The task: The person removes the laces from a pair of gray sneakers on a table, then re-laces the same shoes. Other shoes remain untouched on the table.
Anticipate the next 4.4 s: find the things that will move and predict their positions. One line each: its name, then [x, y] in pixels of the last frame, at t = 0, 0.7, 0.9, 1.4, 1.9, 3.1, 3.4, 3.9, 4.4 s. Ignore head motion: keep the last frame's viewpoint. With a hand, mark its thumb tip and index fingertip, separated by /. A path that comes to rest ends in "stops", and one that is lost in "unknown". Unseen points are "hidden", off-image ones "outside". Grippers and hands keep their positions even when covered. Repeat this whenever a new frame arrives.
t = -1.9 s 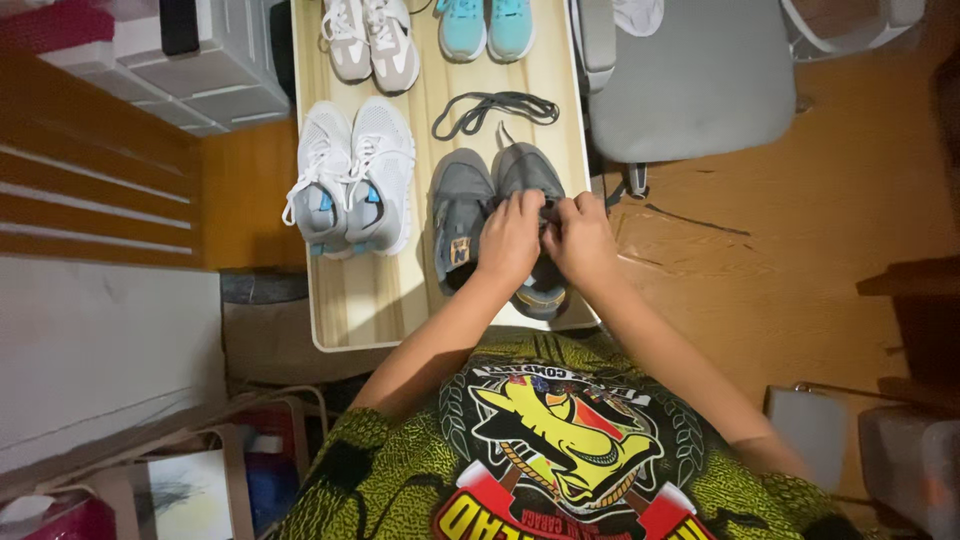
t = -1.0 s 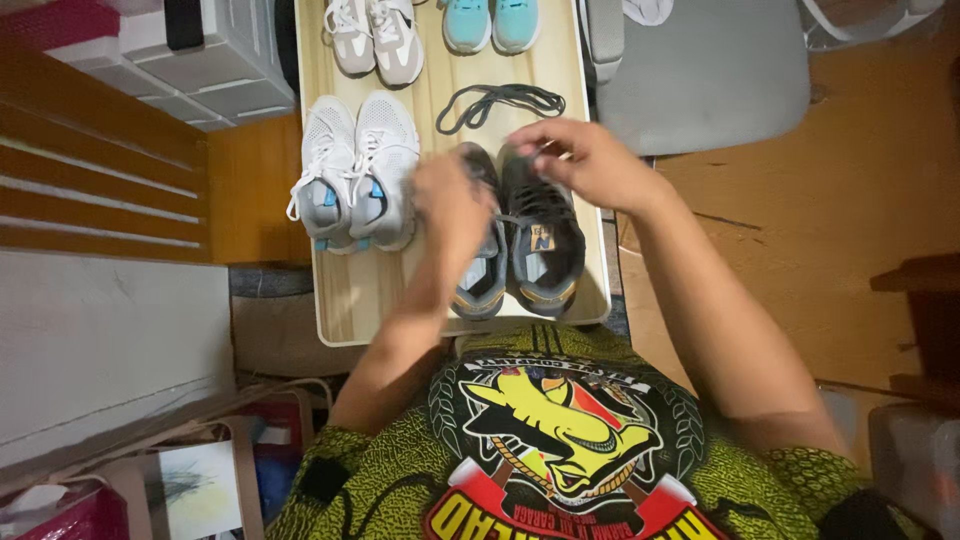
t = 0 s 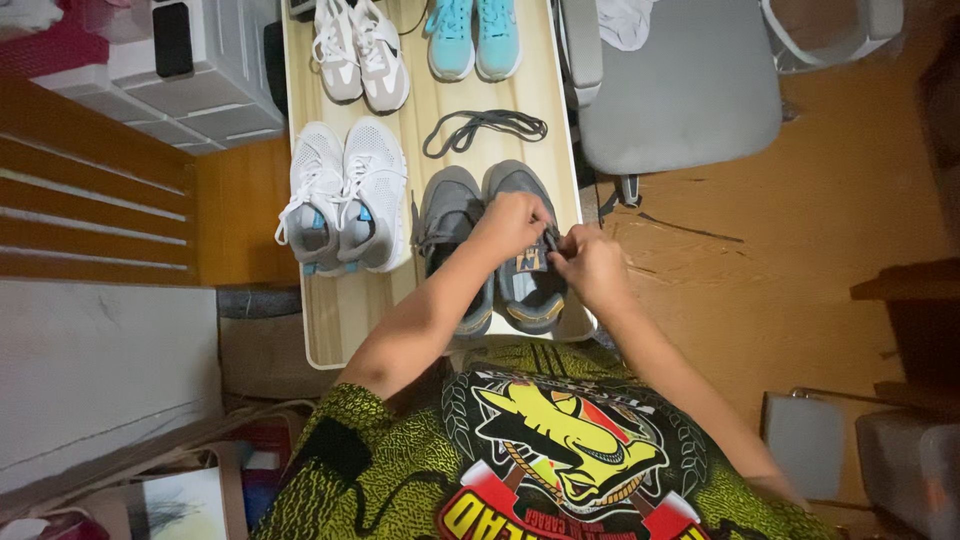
dark gray shoelace: [540, 228] [549, 234] [547, 230] [504, 220] [519, 218] [511, 209] [516, 213] [512, 224] [516, 215]
left hand: [540, 218]/[543, 214] [551, 234]/[556, 232] [548, 220]/[551, 222] [450, 194]/[449, 180] [559, 262]/[554, 239] [518, 251]/[506, 231] [520, 259]/[509, 233] [523, 264]/[509, 250] [524, 264]/[511, 249]
right hand: [553, 257]/[567, 248] [559, 250]/[572, 246] [559, 253]/[571, 244] [556, 240]/[568, 229] [564, 212]/[568, 202] [528, 226]/[527, 215] [539, 201]/[543, 191] [520, 223]/[517, 218] [546, 218]/[522, 201]

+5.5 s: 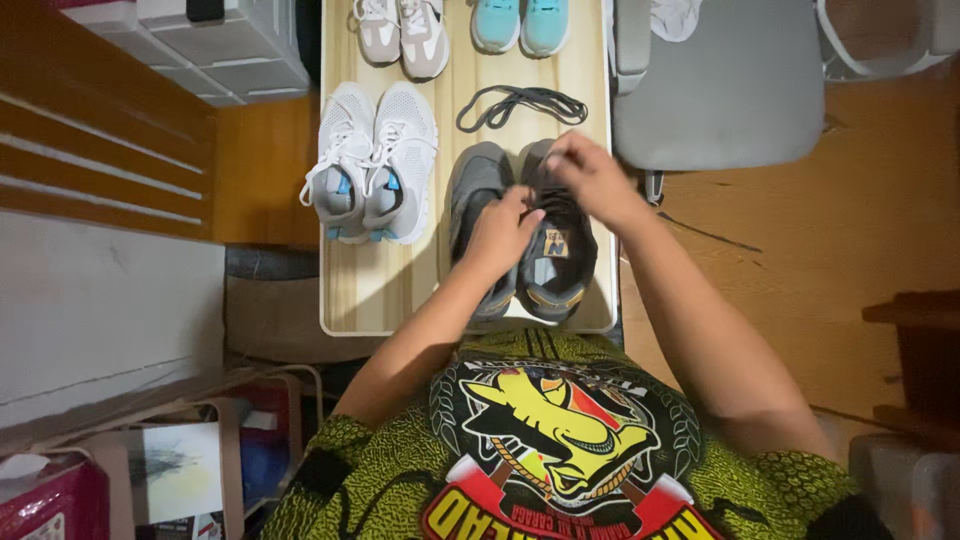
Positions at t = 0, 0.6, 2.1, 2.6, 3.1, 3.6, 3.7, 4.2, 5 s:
dark gray shoelace: [547, 195] [565, 172] [538, 222] [550, 224] [539, 205] [536, 202] [529, 200] [545, 221] [495, 208]
left hand: [538, 213]/[528, 199] [552, 160]/[550, 155] [559, 183]/[556, 170] [575, 210]/[578, 214] [534, 167]/[544, 152] [515, 139]/[522, 133] [485, 126]/[492, 118] [582, 199]/[584, 199] [362, 227]/[372, 227]
right hand: [553, 159]/[555, 159] [533, 215]/[555, 196] [580, 242]/[597, 235] [582, 245]/[597, 240] [583, 245]/[596, 238] [584, 244]/[598, 237] [584, 244]/[598, 237] [584, 246]/[597, 238] [548, 204]/[536, 198]

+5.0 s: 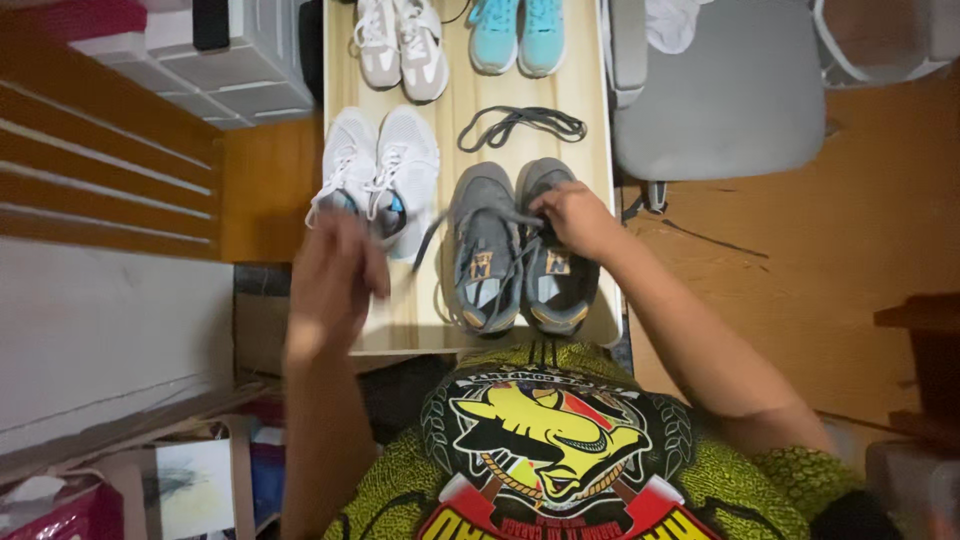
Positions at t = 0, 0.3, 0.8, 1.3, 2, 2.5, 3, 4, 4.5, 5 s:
dark gray shoelace: [487, 218] [489, 287] [527, 234] [528, 226] [539, 201] [545, 197] [532, 227] [508, 302] [535, 242] [536, 237]
left hand: [357, 240]/[368, 240] [391, 374]/[394, 379] [531, 252]/[524, 236] [535, 264]/[532, 240] [537, 262]/[535, 235] [536, 263]/[537, 234] [532, 261]/[532, 239] [511, 181]/[516, 177] [575, 196]/[586, 205] [560, 211]/[561, 207]
right hand: [544, 211]/[532, 205] [542, 237]/[530, 233] [533, 222]/[531, 218] [533, 228]/[525, 217] [559, 196]/[549, 169] [572, 168]/[565, 165] [533, 232]/[523, 223] [509, 327]/[494, 330] [562, 260]/[558, 243] [572, 249]/[585, 234]

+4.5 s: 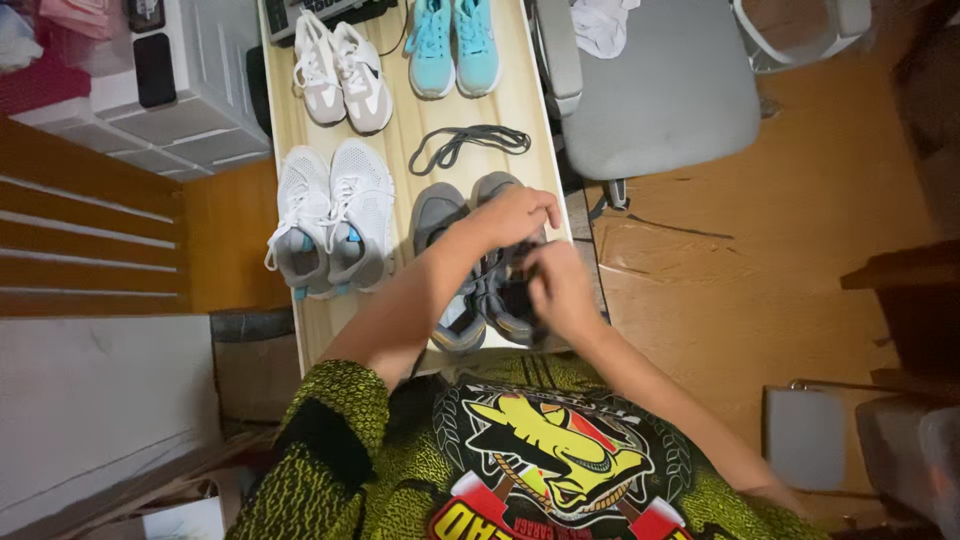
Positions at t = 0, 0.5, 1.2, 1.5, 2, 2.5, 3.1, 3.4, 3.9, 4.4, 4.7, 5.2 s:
dark gray shoelace: [507, 262] [509, 257] [509, 260] [513, 256] [518, 256] [496, 233] [509, 243] [493, 239] [502, 237] [499, 251] [494, 235] [492, 243]
left hand: [539, 215]/[551, 222] [529, 230]/[529, 226] [533, 228]/[535, 222] [550, 228]/[537, 220] [536, 224]/[538, 214] [461, 176]/[453, 156] [519, 210]/[523, 207] [438, 165]/[436, 156] [536, 229]/[534, 225] [466, 153]/[466, 146] [470, 190]/[469, 190] [471, 237]/[474, 222]
right hand: [534, 278]/[528, 261] [543, 265]/[553, 250] [548, 267]/[557, 249] [550, 267]/[556, 248] [550, 266]/[557, 248] [551, 268]/[556, 249] [552, 268]/[557, 249] [554, 267]/[557, 249] [552, 265]/[557, 249] [554, 266]/[559, 249] [545, 257]/[555, 244] [505, 235]/[514, 225]

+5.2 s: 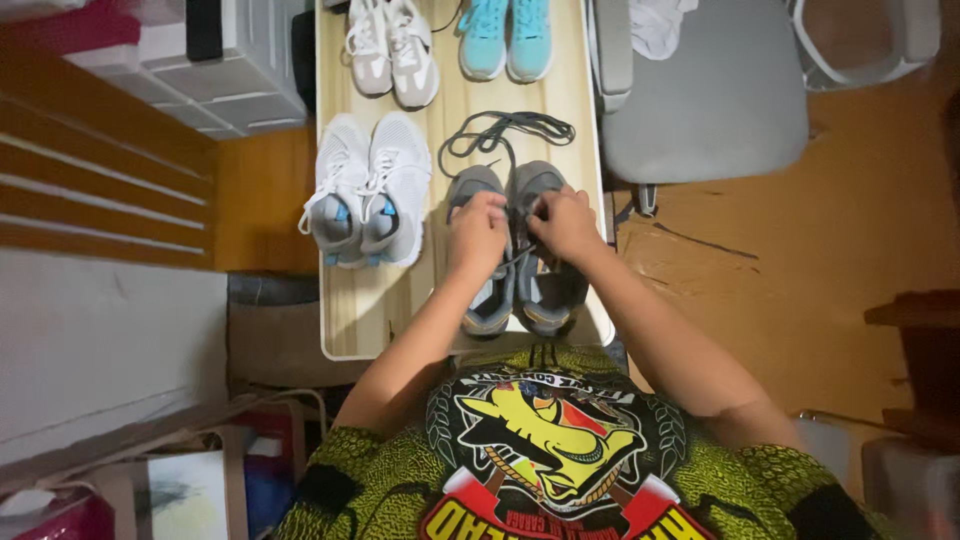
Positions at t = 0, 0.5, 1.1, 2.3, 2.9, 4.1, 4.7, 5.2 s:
dark gray shoelace: [516, 225] [441, 294] [518, 236] [535, 222] [528, 232] [532, 221] [518, 245] [502, 274]
left hand: [497, 217]/[500, 202] [511, 241]/[521, 229] [512, 289]/[535, 281] [505, 269]/[534, 251] [505, 268]/[536, 256] [506, 267]/[533, 256] [509, 268]/[532, 257] [492, 217]/[506, 208]
right hand: [530, 218]/[540, 208] [487, 246]/[458, 239] [526, 229]/[519, 219] [576, 149]/[575, 142] [540, 190]/[537, 189] [566, 158]/[564, 158] [520, 219]/[518, 210] [521, 252]/[526, 256]

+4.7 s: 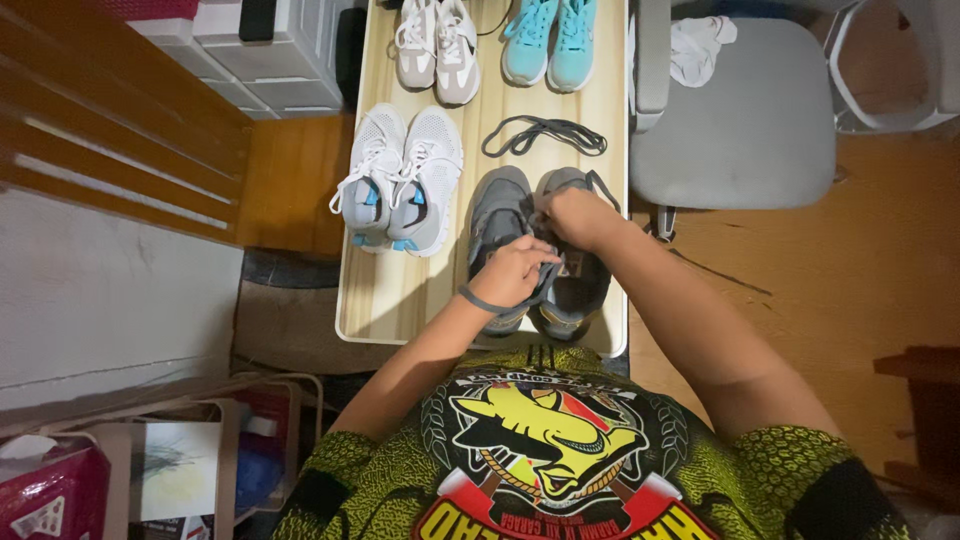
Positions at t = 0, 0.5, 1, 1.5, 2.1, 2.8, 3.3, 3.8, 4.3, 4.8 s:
dark gray shoelace: [543, 247] [531, 271] [540, 258] [523, 271] [537, 260] [536, 266] [567, 246] [578, 213] [599, 198] [601, 200]
left hand: [533, 268]/[556, 260] [522, 216]/[536, 209] [568, 231]/[572, 221] [552, 195]/[564, 199] [571, 220]/[579, 218] [512, 237]/[523, 224] [559, 236]/[550, 223] [602, 182]/[602, 191] [602, 220]/[594, 217] [616, 173]/[613, 176]
right hand: [548, 222]/[547, 213] [553, 252]/[556, 256] [596, 265]/[591, 254] [576, 293]/[557, 266] [591, 266]/[599, 258] [594, 225]/[598, 225] [601, 182]/[605, 186] [590, 242]/[592, 232] [610, 176]/[616, 180] [593, 229]/[601, 224]

